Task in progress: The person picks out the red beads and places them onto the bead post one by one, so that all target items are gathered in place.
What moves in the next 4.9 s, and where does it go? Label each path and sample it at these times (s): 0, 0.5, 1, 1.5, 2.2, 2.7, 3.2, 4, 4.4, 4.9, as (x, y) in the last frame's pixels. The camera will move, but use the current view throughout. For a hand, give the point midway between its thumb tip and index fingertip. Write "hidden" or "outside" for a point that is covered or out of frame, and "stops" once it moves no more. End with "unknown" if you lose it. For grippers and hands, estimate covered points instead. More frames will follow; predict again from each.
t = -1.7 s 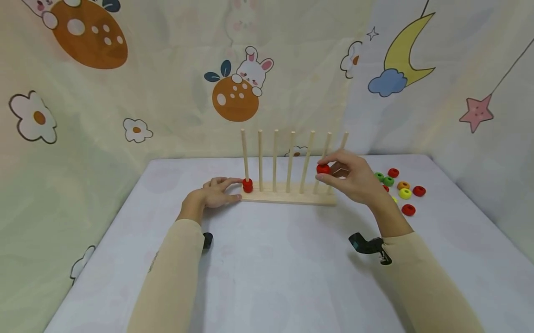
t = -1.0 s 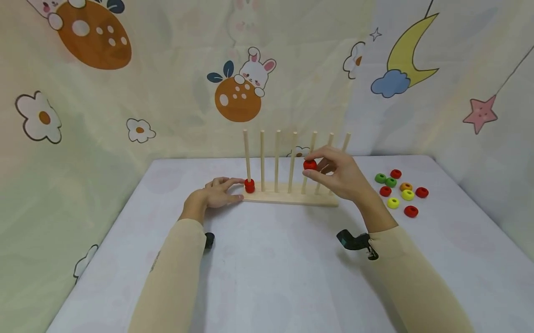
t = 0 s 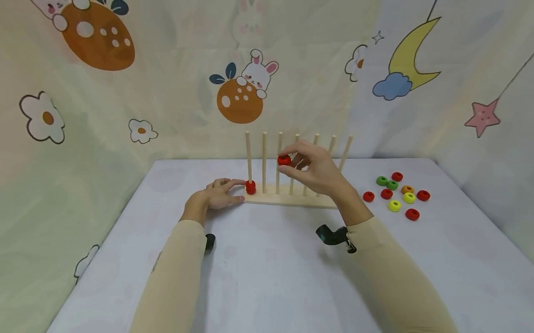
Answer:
red wooden bead: (285, 161) (266, 148) (249, 132) (248, 129) (250, 179) stops
right hand: (281, 165) (260, 151) (245, 133) (245, 129) (243, 134) (247, 146) (267, 155) (294, 171) (309, 175) (329, 180)

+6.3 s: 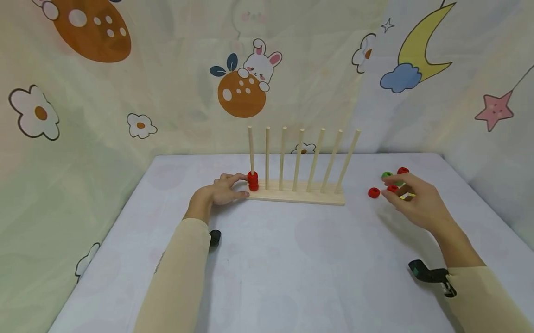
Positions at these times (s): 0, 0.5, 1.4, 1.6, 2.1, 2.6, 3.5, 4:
red wooden bead: (422, 211) (422, 211) (422, 211) (422, 211) (416, 213) (415, 205) (391, 184) (375, 178)
right hand: (387, 190) (407, 198) (421, 206) (419, 211) (418, 213) (413, 202) (391, 187) (373, 180)

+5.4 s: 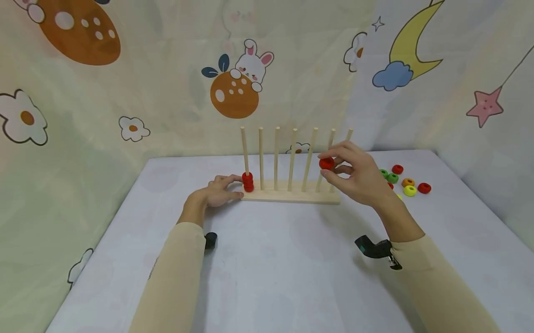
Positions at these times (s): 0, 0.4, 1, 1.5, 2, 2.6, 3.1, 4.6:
red wooden bead: (326, 164) (316, 159) (297, 156) (280, 154) (264, 149) (247, 135) (247, 127) (247, 171)
right hand: (324, 167) (313, 162) (294, 159) (277, 157) (261, 152) (245, 138) (241, 129) (245, 159)

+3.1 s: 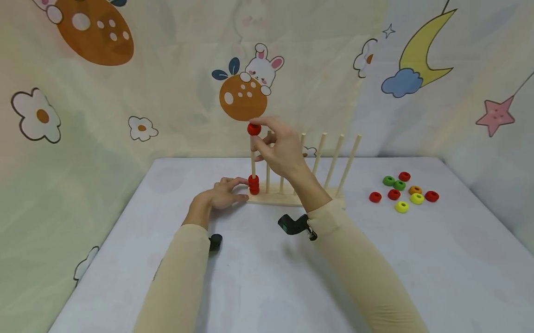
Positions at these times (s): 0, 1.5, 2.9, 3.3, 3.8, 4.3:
red wooden bead: (255, 130) (254, 174) stops
right hand: (251, 131) (254, 162) (305, 178) (323, 183) (349, 179) (362, 182)

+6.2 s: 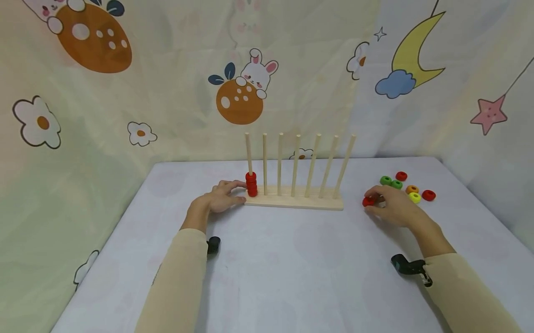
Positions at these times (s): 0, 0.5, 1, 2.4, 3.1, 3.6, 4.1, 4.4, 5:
red wooden bead: (369, 202) (372, 199) (369, 193) (347, 185) (337, 183) (319, 180) (302, 176) (296, 174) (281, 160)
right hand: (369, 204) (371, 201) (365, 196) (346, 188) (335, 187) (317, 185) (300, 181) (293, 177) (279, 164)

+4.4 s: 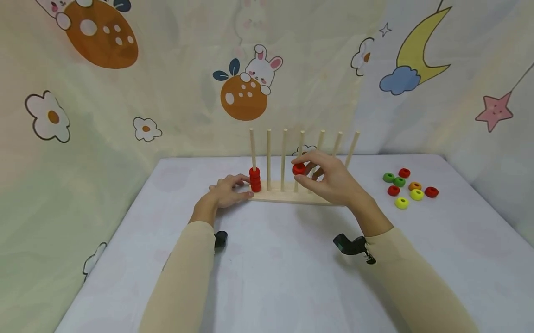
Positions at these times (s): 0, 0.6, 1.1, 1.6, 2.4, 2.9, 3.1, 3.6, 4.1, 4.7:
red wooden bead: (300, 169) (285, 156) (271, 148) (259, 140) (253, 128) (255, 165) stops
right hand: (297, 172) (283, 160) (271, 151) (257, 141) (250, 128) (248, 130) (250, 137) (254, 152) (267, 164) (292, 173)

